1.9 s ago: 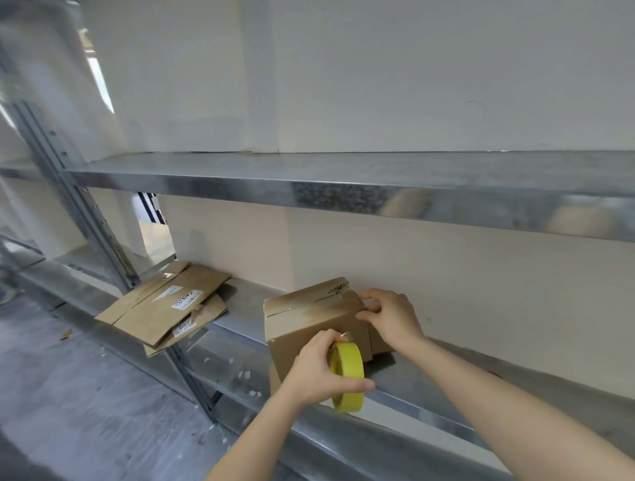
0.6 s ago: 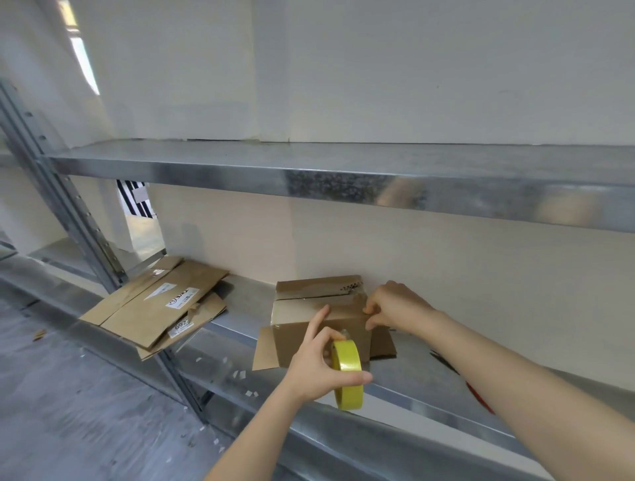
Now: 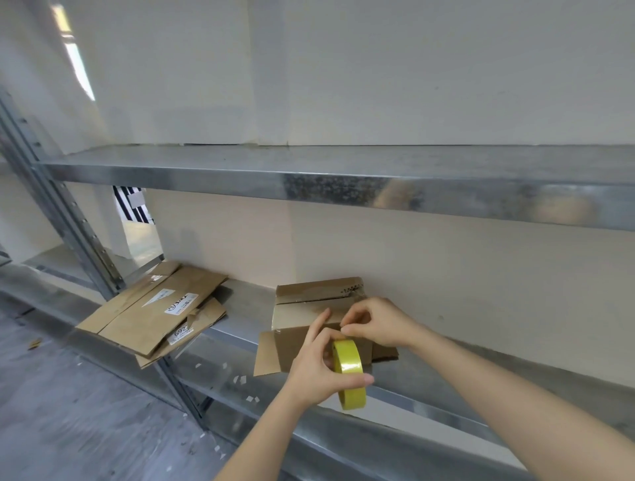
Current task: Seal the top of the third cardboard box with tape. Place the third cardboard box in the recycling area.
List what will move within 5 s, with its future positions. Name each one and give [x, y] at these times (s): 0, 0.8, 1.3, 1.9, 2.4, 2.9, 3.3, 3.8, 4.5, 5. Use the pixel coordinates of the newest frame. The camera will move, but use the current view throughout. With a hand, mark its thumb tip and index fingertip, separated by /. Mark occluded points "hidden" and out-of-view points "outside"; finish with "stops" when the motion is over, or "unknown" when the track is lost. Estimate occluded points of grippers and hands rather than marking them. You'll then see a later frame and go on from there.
small cardboard box with shipping label: [317, 325] [317, 325] [317, 325] [326, 323] [321, 313] [298, 305] [306, 322] [378, 306] outside outside
yellow tape roll: [348, 374] [362, 373] [437, 367] [436, 372] stops
left hand: [374, 385]/[355, 344] [387, 397]/[359, 329] [332, 297]/[324, 283] [262, 280]/[276, 308] [260, 270]/[276, 296] [267, 312]/[257, 302] [263, 309]/[255, 307] [253, 256]/[247, 262] outside outside
right hand: [340, 331]/[340, 328] [356, 342]/[362, 337] [435, 367]/[426, 358] [366, 279]/[370, 286] [345, 279]/[358, 280] [310, 282]/[332, 287] [352, 303]/[354, 314] [440, 297]/[429, 292] outside outside

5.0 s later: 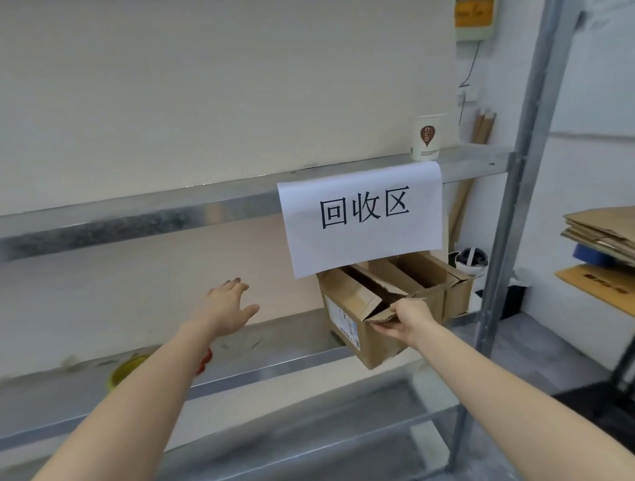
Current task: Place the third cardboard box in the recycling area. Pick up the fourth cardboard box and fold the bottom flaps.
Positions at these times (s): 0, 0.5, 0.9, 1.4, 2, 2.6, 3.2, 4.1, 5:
left hand: [257, 302]/[246, 281] [253, 305]/[245, 283] [232, 323]/[222, 297] [112, 388]/[102, 363] outside outside outside outside outside
right hand: [392, 316]/[388, 302] [355, 297]/[381, 306] [336, 337]/[356, 329] [194, 371]/[222, 334] outside outside outside outside outside

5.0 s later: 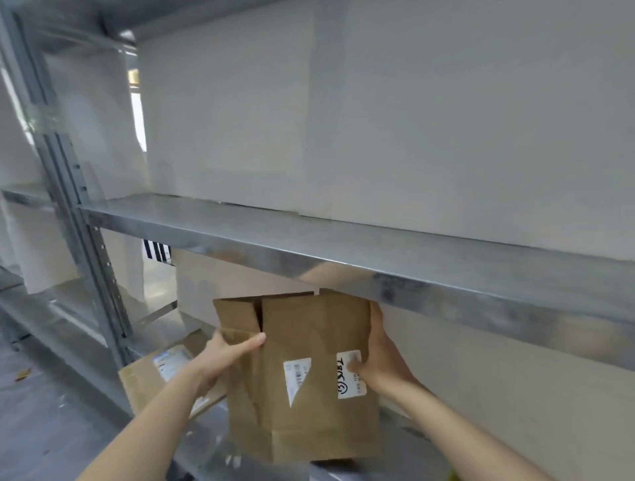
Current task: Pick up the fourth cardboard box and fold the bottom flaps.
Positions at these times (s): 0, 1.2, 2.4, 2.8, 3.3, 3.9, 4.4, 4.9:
cardboard box with torn white labels: [303, 377] [401, 416] [409, 419] [411, 419] [408, 422] [397, 413] [392, 415] [390, 422]
left hand: [266, 333]/[231, 329] [339, 326]/[325, 305] [402, 387]/[371, 304] [402, 399]/[378, 300] [380, 331]/[369, 322] [367, 325]/[348, 292] [363, 342]/[348, 350] [361, 346]/[349, 350]
right hand: [347, 357]/[366, 297] [468, 353]/[487, 372] [437, 401]/[444, 318] [426, 408]/[438, 321] [446, 335]/[429, 342] [425, 386]/[443, 347] [424, 371]/[434, 341] [433, 368]/[442, 348]

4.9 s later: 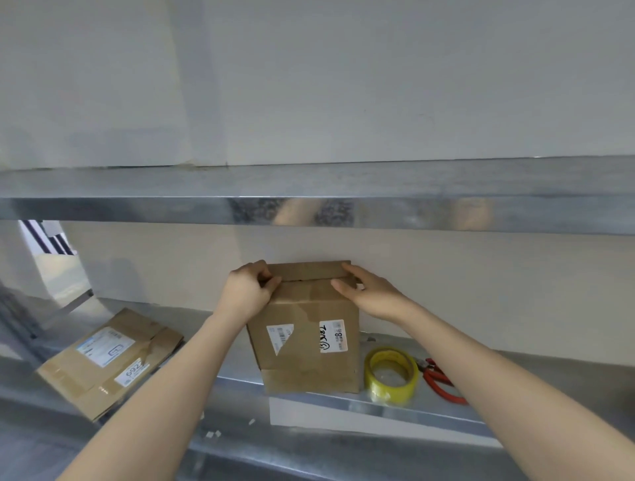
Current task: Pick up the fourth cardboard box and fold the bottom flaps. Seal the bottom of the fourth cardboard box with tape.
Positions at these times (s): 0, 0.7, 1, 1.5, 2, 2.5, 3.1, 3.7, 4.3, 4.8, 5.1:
yellow tape roll: [391, 375] [383, 358] [384, 256] [308, 260] [306, 254] [296, 248] [298, 242] [296, 247] [289, 258] [296, 252] [302, 253]
left hand: [276, 278]/[265, 282] [275, 275]/[273, 274] [279, 268]/[275, 269] [295, 279]/[281, 263] [294, 259]/[290, 252] [265, 239]/[270, 246] [262, 240]/[266, 255] [260, 253]/[268, 259] [236, 278]/[244, 282] [241, 269]/[252, 275] [237, 275]/[247, 279]
right hand: [332, 277]/[342, 263] [384, 369]/[388, 368] [372, 261]/[368, 255] [297, 258]/[304, 269] [295, 248]/[291, 254] [307, 260]/[323, 243] [314, 240]/[312, 238] [301, 248]/[301, 249] [298, 263]/[308, 265] [306, 246]/[320, 258] [307, 248]/[323, 246]

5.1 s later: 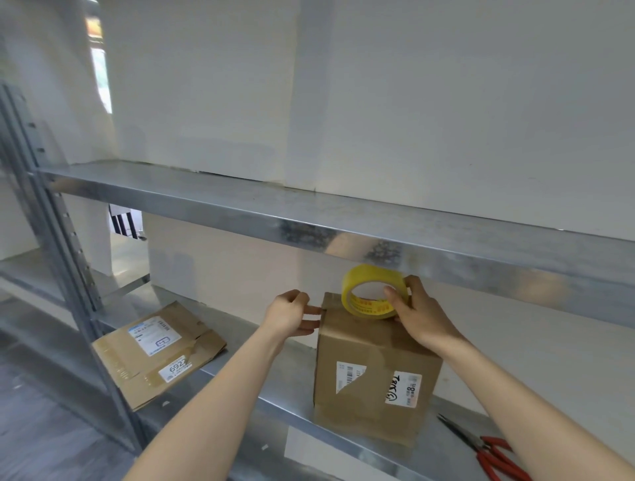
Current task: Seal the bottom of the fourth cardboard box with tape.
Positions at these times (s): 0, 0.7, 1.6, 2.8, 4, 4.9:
yellow tape roll: [374, 292] [372, 297] [374, 307] [380, 307] [405, 311] [464, 336]
cardboard box with torn white labels: [376, 372] [374, 374] [375, 393] [375, 393] [370, 391] [367, 390]
left hand: [303, 298]/[311, 305] [298, 308]/[309, 313] [303, 315]/[311, 321] [308, 326]/[318, 332] [326, 308]/[326, 311] [324, 308]/[324, 309]
right hand: [382, 287]/[392, 287] [382, 297]/[384, 305] [373, 329]/[389, 311] [387, 323]/[400, 318] [421, 309]/[422, 306] [442, 297]/[438, 298]

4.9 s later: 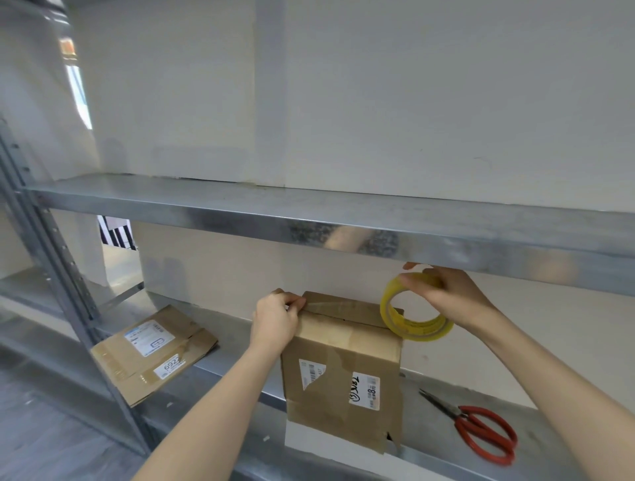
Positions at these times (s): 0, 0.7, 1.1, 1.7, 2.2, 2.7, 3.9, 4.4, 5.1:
yellow tape roll: [417, 307] [443, 333] [443, 349] [441, 388] [433, 392] [433, 390] [433, 390] [433, 390] [450, 392]
cardboard box with torn white labels: [343, 369] [345, 370] [344, 369] [347, 378] [350, 379] [348, 381] [346, 379] [347, 377] [377, 380]
left hand: [299, 296]/[301, 297] [314, 296]/[307, 303] [314, 296]/[296, 286] [318, 312]/[310, 304] [346, 325]/[317, 328] [341, 326]/[312, 316] [309, 305]/[301, 319] [307, 307]/[293, 313] [456, 400]/[415, 393]
right hand: [399, 274]/[398, 276] [410, 303]/[423, 308] [410, 317]/[424, 323] [407, 362]/[425, 362] [404, 361]/[417, 366] [404, 340]/[411, 307] [382, 363]/[386, 336] [401, 339]/[386, 339] [485, 437]/[506, 432]

